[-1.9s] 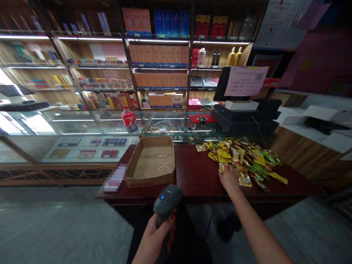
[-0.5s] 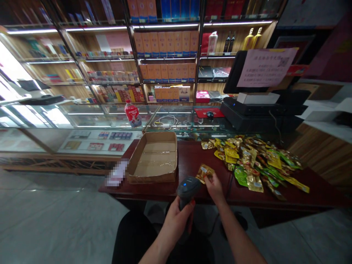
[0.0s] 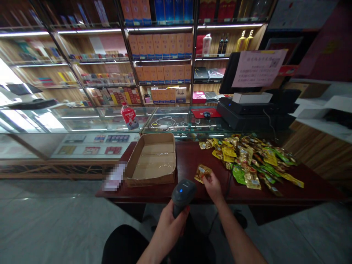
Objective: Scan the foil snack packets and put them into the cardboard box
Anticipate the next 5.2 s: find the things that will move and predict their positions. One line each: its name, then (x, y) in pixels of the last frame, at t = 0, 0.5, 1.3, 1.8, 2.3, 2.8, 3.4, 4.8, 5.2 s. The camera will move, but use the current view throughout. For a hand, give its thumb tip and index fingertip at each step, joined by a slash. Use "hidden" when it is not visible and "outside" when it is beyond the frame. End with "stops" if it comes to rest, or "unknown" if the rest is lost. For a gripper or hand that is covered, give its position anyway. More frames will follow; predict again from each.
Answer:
gray handheld barcode scanner: (183, 194) (184, 194) (182, 178) (182, 180) (181, 180) (182, 189) (172, 188) (173, 193) (170, 194)
gold foil snack packet: (202, 174) (202, 174) (173, 158) (161, 170) stops
yellow foil snack packet: hidden hidden hidden (217, 154) (211, 163) (210, 166) (198, 169) (183, 161) (145, 171)
left hand: (191, 205)/(185, 209) (191, 205)/(186, 209) (187, 191)/(184, 190) (185, 191)/(183, 189) (185, 191)/(183, 189) (188, 204)/(185, 201) (180, 202)/(177, 201) (181, 208)/(177, 206) (179, 208)/(175, 208)
right hand: (202, 175)/(203, 171) (202, 175)/(203, 172) (176, 155)/(176, 151) (216, 159)/(223, 152) (213, 163)/(217, 157) (210, 167)/(217, 161) (202, 169)/(208, 155) (187, 161)/(193, 152) (202, 164)/(198, 157)

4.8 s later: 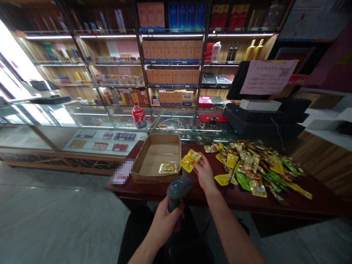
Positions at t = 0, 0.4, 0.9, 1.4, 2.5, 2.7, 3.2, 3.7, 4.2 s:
gray handheld barcode scanner: (179, 190) (176, 191) (179, 192) (181, 192) (186, 193) (182, 193) (178, 190) (181, 192) (181, 193)
yellow foil snack packet: (190, 160) (154, 166) stops
yellow foil snack packet: (223, 179) (223, 179) (223, 179) (212, 178) (208, 178) (205, 171) (167, 169) stops
yellow foil snack packet: (232, 161) (232, 161) (232, 161) (232, 161) (232, 161) (232, 161) (232, 161) (225, 159) (208, 171)
left hand: (186, 204)/(182, 203) (184, 205)/(180, 204) (186, 206)/(182, 205) (187, 207)/(183, 205) (193, 208)/(188, 208) (190, 206)/(185, 205) (186, 203)/(181, 203) (188, 206)/(184, 204) (188, 208)/(184, 206)
right hand: (193, 162)/(198, 153) (206, 166)/(203, 159) (213, 183)/(203, 176) (212, 183)/(214, 173) (208, 181)/(209, 181) (203, 174)/(205, 169) (203, 157)/(202, 152) (214, 167)/(220, 160) (209, 174)/(216, 164)

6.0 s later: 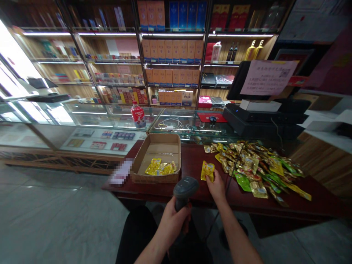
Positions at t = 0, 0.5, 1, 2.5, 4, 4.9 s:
gray handheld barcode scanner: (185, 190) (180, 190) (182, 192) (190, 196) (182, 194) (186, 195)
yellow foil snack packet: (207, 171) (175, 156) (159, 154) stops
gold foil snack packet: hidden hidden (223, 162) (209, 169) (168, 162) (168, 162)
yellow foil snack packet: hidden hidden (219, 156) (219, 156) (219, 156) (205, 169)
left hand: (193, 203)/(188, 203) (188, 205)/(183, 204) (189, 204)/(184, 205) (194, 209)/(191, 209) (187, 208)/(184, 207) (191, 208)/(187, 207)
right hand: (208, 175)/(210, 169) (184, 157)/(187, 148) (210, 167)/(219, 161) (210, 167)/(214, 162) (204, 153)/(207, 150) (205, 173)/(208, 164)

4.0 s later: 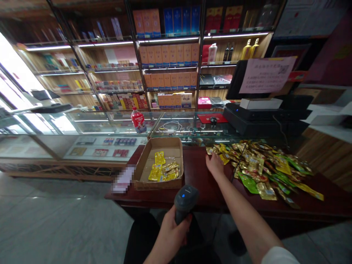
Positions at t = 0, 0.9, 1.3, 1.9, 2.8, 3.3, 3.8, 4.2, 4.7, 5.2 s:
gray handheld barcode scanner: (186, 200) (190, 202) (182, 191) (182, 191) (184, 192) (182, 194) (184, 205) (187, 208) (194, 210) (193, 211)
yellow foil snack packet: (223, 158) (208, 172) (208, 173) (208, 172) (170, 166) stops
gold and red foil snack packet: hidden hidden hidden hidden (229, 157) (208, 171) (210, 176) (209, 173) stops
left hand: (193, 216)/(189, 215) (197, 215)/(192, 215) (190, 199)/(188, 204) (190, 200)/(189, 205) (190, 204)/(186, 204) (190, 204)/(186, 205) (193, 218)/(189, 216) (196, 223)/(192, 221) (203, 227)/(197, 224) (203, 230)/(197, 226)
right hand: (207, 156)/(210, 152) (210, 176)/(211, 166) (210, 177)/(211, 168) (208, 176)/(210, 169) (218, 161)/(219, 157) (214, 174)/(220, 165) (215, 180)/(211, 176) (214, 178)/(211, 169) (214, 177)/(214, 167) unknown

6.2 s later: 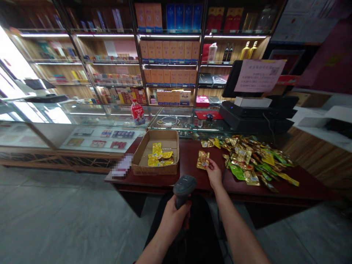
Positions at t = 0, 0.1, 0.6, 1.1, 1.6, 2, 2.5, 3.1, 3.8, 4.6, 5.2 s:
gray handheld barcode scanner: (184, 188) (184, 191) (178, 180) (178, 179) (180, 183) (177, 182) (175, 180) (175, 180) (174, 181) (176, 178) (177, 177)
gold and red foil snack packet: (203, 160) (203, 161) (179, 144) (166, 149) (166, 149) (166, 149) (166, 149) (166, 149) hidden hidden hidden
small gold foil snack packet: (207, 143) (207, 143) (207, 143) (207, 143) (204, 144) (198, 161) (201, 161) (195, 153) (168, 153) stops
yellow foil snack packet: (217, 143) (217, 143) (217, 143) (217, 143) (217, 143) (217, 143) (217, 143) (217, 143) (214, 142) (203, 160) (202, 159)
left hand: (193, 202)/(189, 198) (192, 202)/(188, 199) (186, 190)/(183, 190) (185, 187)/(182, 188) (187, 192)/(183, 193) (184, 191)/(181, 193) (182, 189)/(179, 192) (182, 188)/(179, 192) (181, 189)/(177, 193) (182, 186)/(178, 190) (183, 186)/(180, 191)
right hand: (205, 165)/(206, 159) (205, 166)/(206, 159) (186, 148)/(186, 142) (201, 151)/(203, 147) (204, 148)/(205, 144) (202, 165)/(200, 162) (203, 167)/(205, 162) (194, 159)/(198, 153) (206, 148)/(213, 144) (203, 164)/(206, 160) (203, 164)/(205, 160)

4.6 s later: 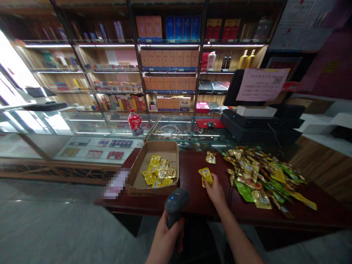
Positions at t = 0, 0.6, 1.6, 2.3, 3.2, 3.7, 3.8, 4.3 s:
gray handheld barcode scanner: (177, 203) (177, 202) (174, 205) (181, 206) stops
yellow foil snack packet: (206, 177) (206, 177) (162, 169) stops
small gold foil snack packet: (211, 157) (211, 157) (207, 162) (204, 175) stops
left hand: (184, 215)/(179, 217) (184, 215)/(181, 219) (182, 217)/(179, 221) (190, 220)/(186, 222) (193, 222)/(188, 226) (192, 217)/(189, 218) (192, 217)/(188, 223) (192, 221)/(187, 226)
right hand: (207, 180)/(209, 175) (206, 180)/(209, 175) (202, 169)/(203, 164) (208, 177)/(207, 173) stops

